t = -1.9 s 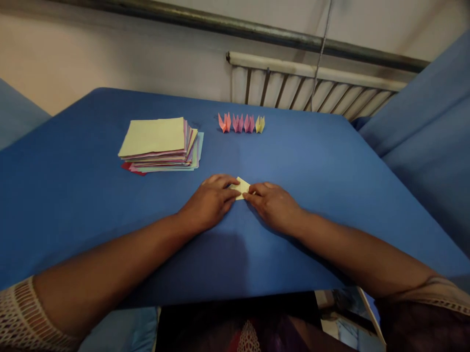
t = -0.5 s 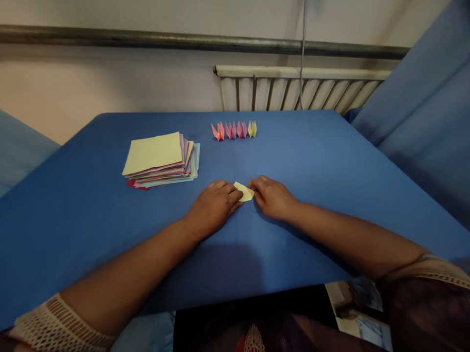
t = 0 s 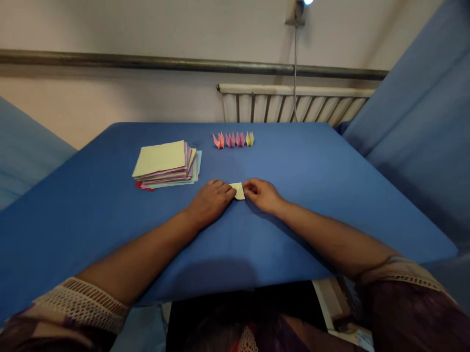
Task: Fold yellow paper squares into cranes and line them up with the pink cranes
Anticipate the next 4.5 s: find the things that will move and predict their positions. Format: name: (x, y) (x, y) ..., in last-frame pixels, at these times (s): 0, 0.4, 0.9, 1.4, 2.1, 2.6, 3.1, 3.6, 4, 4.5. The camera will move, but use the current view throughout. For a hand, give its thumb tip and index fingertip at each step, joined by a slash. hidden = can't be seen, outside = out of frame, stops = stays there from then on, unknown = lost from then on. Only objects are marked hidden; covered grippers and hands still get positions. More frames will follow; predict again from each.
folded yellow paper: (237, 192) (232, 179) (234, 181) (233, 186) (237, 180) (229, 174) (225, 180) (230, 180) (227, 174) (227, 174)
left hand: (233, 196)/(233, 197) (224, 176)/(228, 178) (230, 180)/(226, 183) (229, 179)/(226, 185) (235, 189)/(231, 176) (225, 176)/(228, 182) (225, 175)/(228, 181) (229, 184)/(229, 172) (227, 183)/(224, 170) (227, 182)/(225, 170)
right hand: (245, 193)/(242, 189) (239, 166)/(233, 178) (230, 179)/(235, 184) (228, 185)/(231, 188) (233, 179)/(235, 182) (236, 178)/(234, 183) (233, 177)/(233, 188) (237, 173)/(236, 183) (234, 177)/(235, 183) (233, 176)/(235, 183)

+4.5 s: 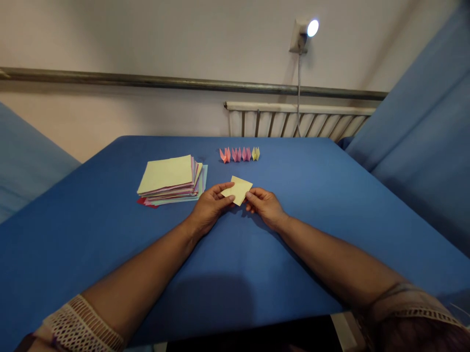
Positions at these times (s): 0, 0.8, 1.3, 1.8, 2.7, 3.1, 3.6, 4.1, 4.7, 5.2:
folded yellow paper: (238, 190) (239, 191) (241, 191) (243, 194) stops
left hand: (238, 198)/(234, 185) (239, 199)/(235, 187) (237, 195)/(236, 187) (242, 200)/(237, 182) (245, 203)/(243, 196) (239, 196)/(237, 195) (236, 193)/(234, 199) (237, 194)/(237, 189) stops
right hand: (245, 193)/(245, 199) (244, 193)/(244, 199) (246, 192)/(242, 198) (245, 197)/(242, 196) (238, 204)/(243, 202) (243, 200)/(245, 196) (250, 191)/(250, 198) (251, 189)/(247, 197) (249, 191)/(245, 197) (245, 197)/(246, 196)

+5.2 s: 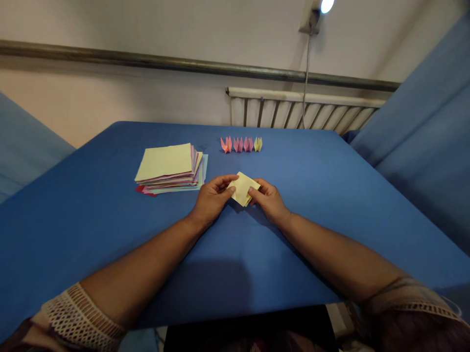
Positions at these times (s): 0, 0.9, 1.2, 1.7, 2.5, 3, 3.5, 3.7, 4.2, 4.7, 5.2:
left hand: (241, 187)/(238, 178) (249, 198)/(241, 182) (240, 194)/(237, 188) (238, 192)/(234, 192) (238, 190)/(236, 188) (234, 186)/(229, 182) (236, 203)/(237, 189) (235, 203)/(234, 193) (235, 190)/(229, 190) (236, 185)/(231, 179) (242, 188)/(239, 186)
right hand: (246, 188)/(246, 188) (247, 193)/(251, 194) (246, 193)/(251, 193) (245, 193)/(247, 190) (248, 193)/(240, 187) (247, 192)/(245, 191) (245, 200)/(248, 189) (245, 200)/(249, 192) (245, 195)/(248, 172) (242, 191)/(244, 189) (232, 204)/(232, 195)

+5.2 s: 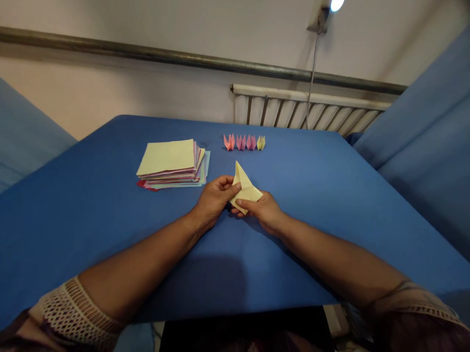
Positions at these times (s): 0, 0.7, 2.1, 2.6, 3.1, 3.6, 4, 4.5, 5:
folded yellow paper: (244, 190) (241, 190) (246, 209) stops
left hand: (244, 185)/(241, 184) (246, 187)/(242, 187) (251, 208)/(247, 206) (250, 203)/(246, 205) (249, 203)/(244, 207) (248, 206)/(243, 211) (251, 209)/(247, 207) (250, 205)/(245, 209) (248, 205)/(245, 208)
right hand: (234, 202)/(234, 193) (235, 201)/(235, 199) (268, 209)/(256, 205) (269, 208)/(257, 204) (269, 207)/(262, 204) (266, 207)/(255, 199) (272, 204)/(268, 203) (269, 211)/(261, 207) (267, 213)/(256, 206)

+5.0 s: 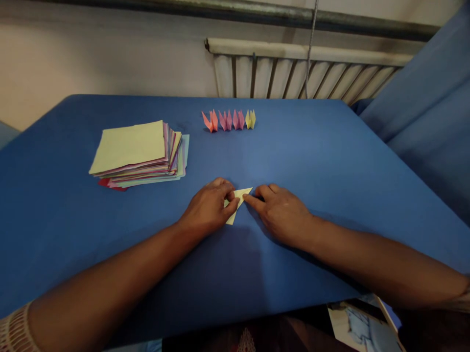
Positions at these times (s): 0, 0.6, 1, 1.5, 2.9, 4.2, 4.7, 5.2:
folded yellow paper: (236, 202) (235, 203) (235, 203) (235, 202) (234, 203) (224, 208) (224, 209) (228, 208)
left hand: (237, 200)/(233, 203) (237, 200)/(233, 204) (237, 199)/(232, 204) (236, 200)/(232, 203) (236, 199)/(238, 198) (210, 215)/(217, 214) (210, 212)/(215, 212) (228, 200)/(230, 190)
right hand: (259, 207)/(246, 199) (260, 207)/(246, 201) (261, 204)/(248, 199) (265, 201)/(253, 195) (254, 204)/(248, 185) (247, 227)/(239, 210) (247, 226)/(241, 201) (247, 222)/(239, 202)

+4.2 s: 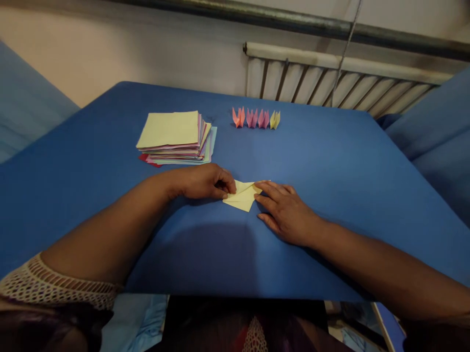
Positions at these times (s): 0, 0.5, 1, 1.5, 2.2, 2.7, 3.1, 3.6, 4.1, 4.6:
folded yellow paper: (241, 194) (241, 195) (244, 195) (245, 202) (256, 179) (254, 191) (260, 195) stops
left hand: (228, 197)/(234, 198) (229, 194)/(233, 196) (246, 188)/(248, 179) (245, 199)/(242, 193) (260, 180)/(252, 170) (253, 181)/(251, 171) (257, 201)/(261, 194) (257, 201)/(263, 196) (257, 200)/(264, 197) (257, 208)/(258, 207)
right hand: (260, 214)/(253, 198) (260, 214)/(256, 191) (260, 210)/(255, 192) (262, 206)/(254, 193) (265, 183)/(268, 183) (265, 189)/(268, 190) (283, 186)/(275, 187) (288, 206)/(275, 195) (280, 214)/(273, 196) (269, 213)/(262, 198)

